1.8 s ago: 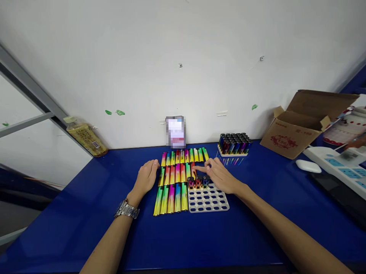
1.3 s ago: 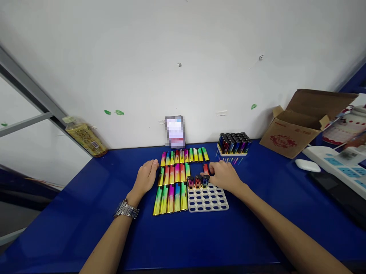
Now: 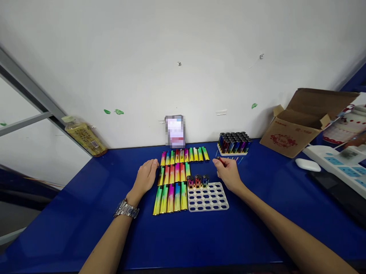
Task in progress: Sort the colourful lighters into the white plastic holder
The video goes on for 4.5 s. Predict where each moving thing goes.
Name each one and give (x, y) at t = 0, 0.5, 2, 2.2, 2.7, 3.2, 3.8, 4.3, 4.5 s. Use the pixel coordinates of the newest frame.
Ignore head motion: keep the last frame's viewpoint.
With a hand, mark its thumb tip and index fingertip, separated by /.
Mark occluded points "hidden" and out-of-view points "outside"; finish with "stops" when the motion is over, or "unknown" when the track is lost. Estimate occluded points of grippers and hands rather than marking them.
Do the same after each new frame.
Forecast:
red and gold lighter: (222, 162) (221, 163) hidden (211, 178) stops
green and gold lighter: (205, 153) (205, 153) (205, 153) (205, 153) (206, 155) (214, 158) (223, 162) stops

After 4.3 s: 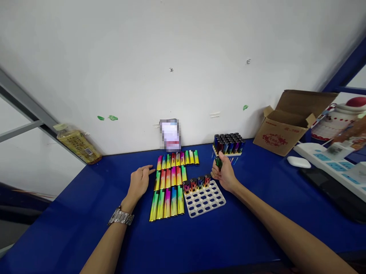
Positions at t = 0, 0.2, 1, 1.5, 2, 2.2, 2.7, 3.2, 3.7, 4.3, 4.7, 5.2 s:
white plastic holder: (204, 199) (204, 199) (204, 199) (204, 199) (204, 199) (204, 199) (208, 205) (209, 187) (209, 193) stops
blue and gold lighter: (200, 183) (200, 183) (200, 183) (200, 183) (200, 183) (200, 183) (202, 184) (202, 166) (200, 163) (200, 163) (200, 163) hidden
red and gold lighter: (206, 181) (206, 181) (206, 181) (206, 181) (206, 181) (206, 181) (209, 183) (208, 165) (205, 162) stops
green and gold lighter: (218, 162) (217, 162) (216, 161) (216, 178) (216, 179) (216, 180) (217, 182) (214, 164) (211, 161) stops
green and gold lighter: (181, 201) (181, 201) (181, 201) (181, 201) (181, 201) (181, 201) (181, 201) (181, 201) (181, 201) (186, 199) (188, 195) (209, 168)
left hand: (147, 166)/(155, 168) (149, 166)/(156, 168) (151, 166)/(156, 169) (150, 166)/(155, 169) (153, 169)/(156, 172) (163, 178)/(167, 177) (190, 189)/(184, 190) (197, 171)/(188, 172) (175, 160)/(173, 164) (160, 164)/(163, 163) stops
right hand: (216, 151)/(220, 168) (215, 152)/(219, 167) (217, 156)/(212, 163) (215, 175)/(213, 173) (215, 181)/(213, 177) (215, 181)/(214, 177) (213, 187)/(218, 180) (213, 166)/(211, 161) (214, 161)/(214, 155) (180, 209)/(184, 199) (189, 201)/(184, 186) (205, 168)/(205, 174)

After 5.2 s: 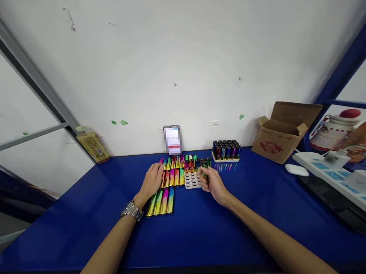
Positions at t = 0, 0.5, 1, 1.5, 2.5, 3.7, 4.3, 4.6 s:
green and gold lighter: (205, 169) (210, 174) (211, 174) (200, 169) (188, 168) stops
blue and gold lighter: (170, 201) (170, 201) (170, 201) (170, 201) (170, 201) (188, 179) (205, 179) (205, 179)
right hand: (201, 168)/(201, 174) (210, 165)/(211, 182) (210, 167)/(210, 182) (197, 167)/(199, 173) (189, 173)/(192, 179) (185, 185)/(185, 183) (205, 172)/(205, 185) (204, 173)/(205, 187)

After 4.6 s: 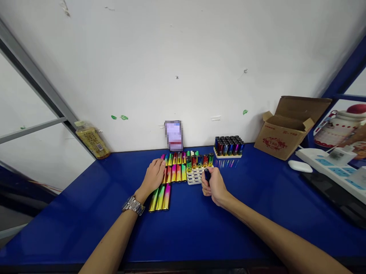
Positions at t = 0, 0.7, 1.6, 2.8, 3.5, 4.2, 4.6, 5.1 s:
blue and gold lighter: (208, 175) (208, 175) (196, 164) stops
magenta and gold lighter: (166, 197) (166, 197) (166, 197) (166, 197) (166, 197) (200, 172) (210, 170) (210, 171)
right hand: (207, 169)/(208, 182) (207, 168)/(206, 181) (200, 165)/(196, 169) (178, 140)/(175, 131) (164, 194)/(170, 197) (197, 170)/(194, 171) (210, 158)/(207, 173) (209, 162)/(209, 174)

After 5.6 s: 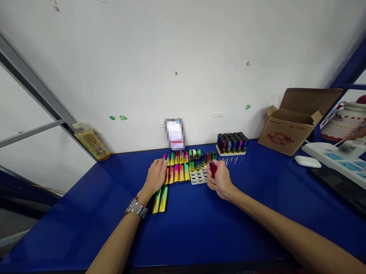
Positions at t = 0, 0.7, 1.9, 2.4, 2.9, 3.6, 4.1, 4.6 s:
magenta and gold lighter: (213, 169) (204, 162) stops
green and gold lighter: (164, 199) (164, 199) (164, 199) (182, 195) (189, 182) (213, 172) stops
right hand: (212, 162)/(212, 173) (206, 160)/(203, 162) (177, 202)/(176, 196) (177, 196)/(181, 193) (184, 187)/(192, 189) (212, 163)/(214, 179) (212, 165)/(214, 179) (214, 163)/(215, 176)

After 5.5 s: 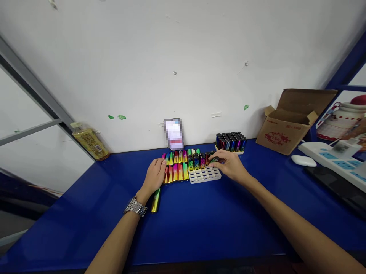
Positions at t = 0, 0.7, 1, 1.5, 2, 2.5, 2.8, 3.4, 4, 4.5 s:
green and gold lighter: (156, 200) (156, 200) (156, 200) (157, 199) (174, 191) (203, 164) (212, 164) (214, 165) (216, 163) (216, 155)
right hand: (206, 163)/(208, 162) (207, 157)/(213, 162) (208, 158)/(215, 167) (156, 212)/(158, 203) (175, 197)/(176, 191) (196, 166)/(200, 167) (211, 153)/(211, 172) (214, 158)/(216, 172) (217, 154)/(216, 170) (217, 150)/(216, 154)

